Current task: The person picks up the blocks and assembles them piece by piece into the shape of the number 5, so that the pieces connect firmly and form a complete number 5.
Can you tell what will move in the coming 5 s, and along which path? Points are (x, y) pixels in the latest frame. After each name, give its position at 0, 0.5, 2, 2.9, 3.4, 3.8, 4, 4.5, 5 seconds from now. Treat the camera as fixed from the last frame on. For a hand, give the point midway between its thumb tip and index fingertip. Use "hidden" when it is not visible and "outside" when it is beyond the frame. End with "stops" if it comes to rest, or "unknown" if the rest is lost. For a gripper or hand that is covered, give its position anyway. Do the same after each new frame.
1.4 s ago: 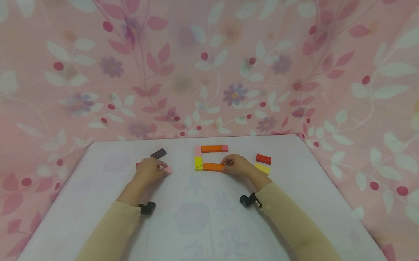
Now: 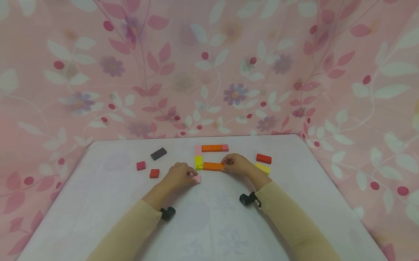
small light pink square block: (197, 178) (206, 181) (216, 183) stops
left hand: (197, 179) (206, 182) (216, 183) (202, 170) (197, 162) stops

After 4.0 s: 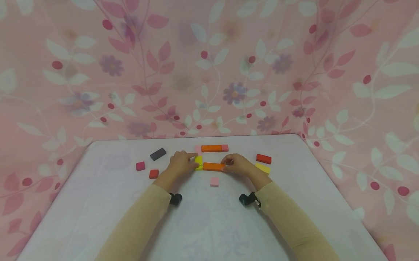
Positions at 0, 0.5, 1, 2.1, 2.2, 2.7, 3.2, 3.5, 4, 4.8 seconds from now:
small light pink square block: (214, 182) (214, 182) (214, 182) (214, 182) (214, 182) (214, 181) (215, 182) (217, 181) (218, 182) (230, 170)

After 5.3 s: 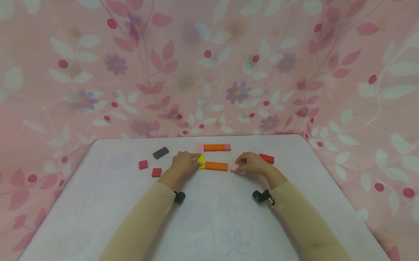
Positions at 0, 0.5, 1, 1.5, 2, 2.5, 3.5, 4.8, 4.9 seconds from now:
pale yellow rectangular block: (265, 169) (265, 169) (265, 169) (265, 169) (265, 169) (265, 169) (265, 169) (258, 171) (256, 172)
right hand: (234, 168) (233, 168) (232, 168) (231, 168) (231, 168) (233, 166) (257, 164) (259, 173) (257, 174)

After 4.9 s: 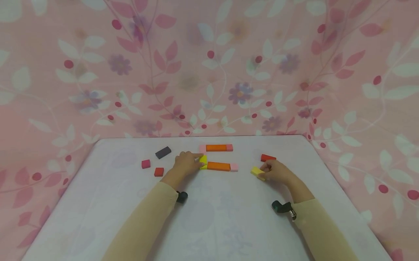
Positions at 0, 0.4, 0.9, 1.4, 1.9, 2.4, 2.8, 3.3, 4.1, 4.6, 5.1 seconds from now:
pale yellow rectangular block: (259, 173) (252, 175) (244, 178) (241, 178) stops
right hand: (259, 175) (252, 178) (246, 181) (242, 181) (241, 181) (242, 179) (240, 180) stops

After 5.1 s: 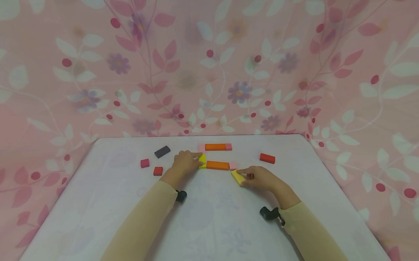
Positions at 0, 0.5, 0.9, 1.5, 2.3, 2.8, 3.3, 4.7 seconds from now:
red rectangular block: (267, 158) (267, 158) (267, 158) (267, 158) (267, 158) (267, 158) (266, 159) (257, 180)
right hand: (238, 180) (238, 180) (238, 180) (241, 177) (263, 157) (268, 157) (268, 159) (258, 180)

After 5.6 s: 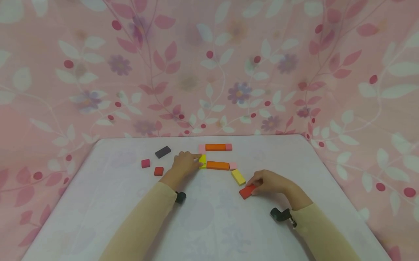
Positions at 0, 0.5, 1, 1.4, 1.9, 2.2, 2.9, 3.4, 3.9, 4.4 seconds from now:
red rectangular block: (247, 191) (242, 194) stops
right hand: (248, 191) (242, 193) (241, 192) (243, 192) (242, 195) (241, 197) (240, 197) (241, 197) (240, 197) (241, 193)

